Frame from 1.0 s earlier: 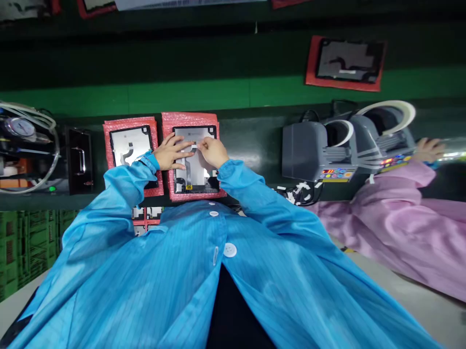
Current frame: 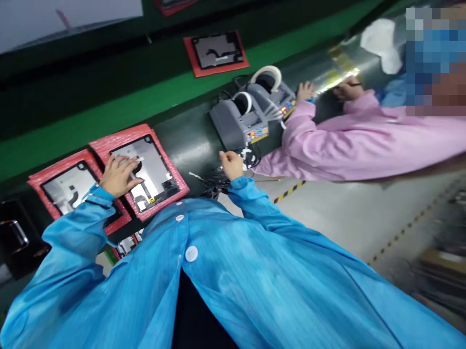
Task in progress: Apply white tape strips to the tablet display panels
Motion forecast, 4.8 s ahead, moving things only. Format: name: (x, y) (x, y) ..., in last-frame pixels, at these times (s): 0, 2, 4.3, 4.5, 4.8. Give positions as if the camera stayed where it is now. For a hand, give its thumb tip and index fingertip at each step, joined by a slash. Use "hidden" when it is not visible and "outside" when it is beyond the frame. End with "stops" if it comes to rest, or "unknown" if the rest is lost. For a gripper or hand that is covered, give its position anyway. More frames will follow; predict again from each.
tablet display panel: (217, 49) (217, 49) (158, 73) (159, 88) (152, 161)
red bubble wrap sleeve: (191, 58) (191, 58) (139, 90) (145, 112) (125, 183)
nearly empty tape roll: (242, 104) (257, 97) hidden hidden hidden
left hand: (143, 178)/(140, 163) (230, 156)/(241, 136) (148, 144)/(150, 151) (137, 114)/(150, 124) (130, 158)/(125, 161)
right hand: (220, 153)/(221, 161) (258, 102)/(261, 104) (170, 75)/(170, 70) (167, 100)/(169, 93) (158, 190)/(164, 193)

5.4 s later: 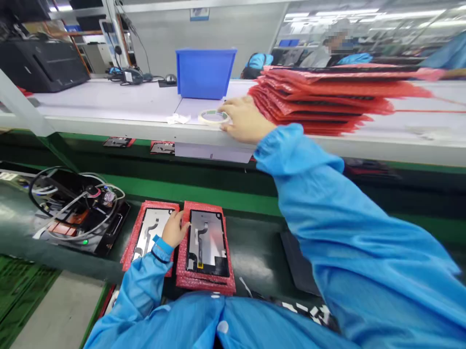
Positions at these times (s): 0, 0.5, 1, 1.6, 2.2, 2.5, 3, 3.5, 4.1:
white tape roll: (214, 117) (252, 180) (369, 269) (348, 234) (318, 229) (315, 229) (313, 235) (312, 240) (310, 239)
left hand: (186, 223)/(185, 213) (257, 181)/(245, 159) (420, 283)/(387, 255) (342, 222)/(346, 221) (323, 218)/(325, 221) (326, 220)/(328, 225) unknown
right hand: (216, 130)/(219, 122) (287, 207)/(285, 199) outside (454, 294)/(443, 296) (359, 271)/(353, 273) (357, 270)/(350, 272) unknown

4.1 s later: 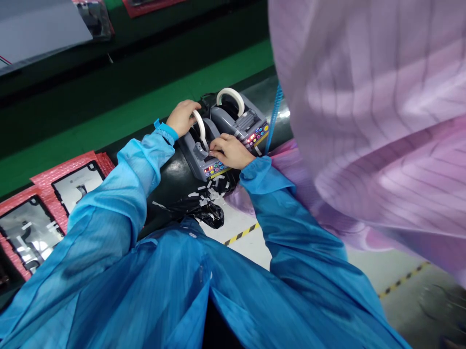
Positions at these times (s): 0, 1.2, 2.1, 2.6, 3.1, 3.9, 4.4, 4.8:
left hand: (195, 119)/(201, 111) (195, 117)/(201, 112) (191, 119)/(202, 103) (193, 115)/(198, 114) (199, 118)/(206, 115) (201, 120)/(207, 98) (213, 153)/(215, 117) (223, 145)/(222, 112)
right hand: (209, 153)/(208, 152) (210, 155)/(208, 152) (221, 159)/(210, 152) (223, 162)/(209, 153) (218, 160)/(202, 149) (221, 167)/(207, 150) (228, 171)/(216, 152) (237, 164)/(235, 156)

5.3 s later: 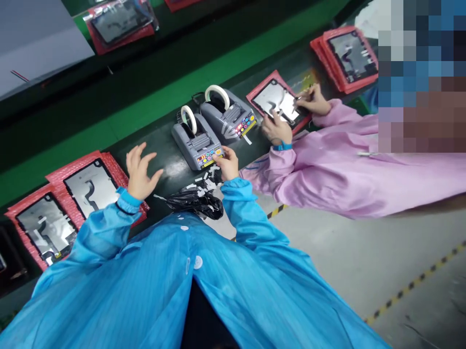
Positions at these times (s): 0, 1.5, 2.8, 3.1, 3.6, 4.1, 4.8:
left hand: (163, 169)/(157, 155) (143, 248)/(142, 249) (156, 230)/(158, 229) (157, 231)/(158, 229) (156, 233)/(157, 232) (158, 233)/(159, 233) (147, 237)/(149, 238)
right hand: (210, 155)/(218, 149) (212, 149)/(215, 147) (223, 156)/(220, 147) (217, 157)/(217, 145) (210, 183)/(213, 182) (203, 198)/(200, 195) (217, 158)/(218, 147)

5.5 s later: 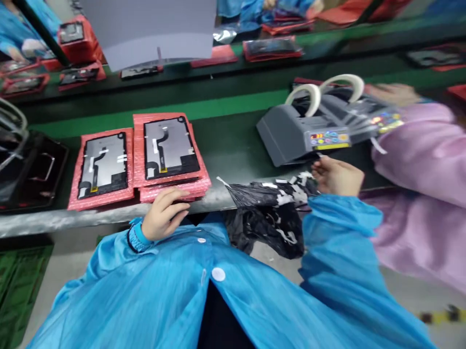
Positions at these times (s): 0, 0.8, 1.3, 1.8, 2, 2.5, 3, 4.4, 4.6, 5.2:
white tape strip: (320, 156) (171, 129) (169, 138) (168, 136) (170, 135) hidden hidden hidden hidden hidden
white tape strip: hidden hidden hidden hidden hidden hidden (323, 156) (192, 142) (192, 145) (193, 147)
white tape strip: hidden hidden hidden hidden hidden (317, 156) (346, 153) (200, 123) (200, 127) (200, 134)
left hand: (184, 211)/(190, 209) (160, 154)/(169, 142) (163, 156)/(170, 143) (163, 155)/(170, 140) (162, 154)/(169, 140) (175, 140)/(179, 130) (182, 141)/(186, 134) (189, 141)/(184, 146) (188, 144)/(184, 149) (186, 146)/(182, 147)
right hand: (314, 155)/(320, 161) (173, 131)/(177, 134) (169, 136)/(174, 138) (170, 135)/(177, 134) (204, 128)/(213, 133) (322, 154)/(320, 161) (330, 149)/(339, 159) (189, 140)/(203, 127) (190, 144)/(202, 130) (190, 147)/(202, 137)

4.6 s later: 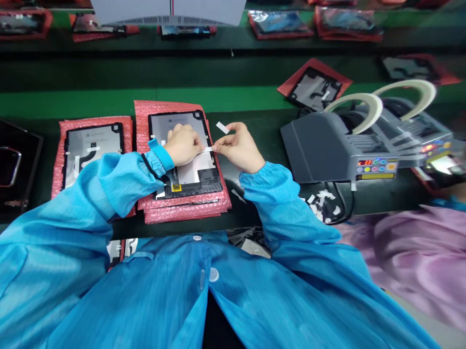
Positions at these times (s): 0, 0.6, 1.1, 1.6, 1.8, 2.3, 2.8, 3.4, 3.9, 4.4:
tablet display panel: (185, 155) (185, 155) (185, 155) (185, 155) (185, 155) (183, 156) (182, 151) (88, 162) (95, 162) (95, 162)
white tape strip: hidden hidden hidden hidden hidden hidden (175, 130) (91, 142) stops
white tape strip: (223, 128) (221, 136) (209, 140) (205, 145) (204, 146) (203, 145) (202, 143) hidden hidden hidden
left hand: (204, 147)/(197, 152) (200, 149)/(195, 149) (205, 136)/(198, 141) (201, 140)/(195, 146) (200, 141)/(195, 147) (188, 139)/(187, 132) (145, 155)/(142, 163) (60, 177)/(61, 180) (56, 197)/(36, 158) (82, 169)/(60, 107)
right hand: (208, 148)/(225, 131) (207, 152)/(223, 139) (206, 142)/(214, 139) (207, 142)/(210, 146) (207, 143)/(209, 147) (204, 143)/(212, 148) (202, 144)/(209, 144) (121, 159)/(118, 160) unknown

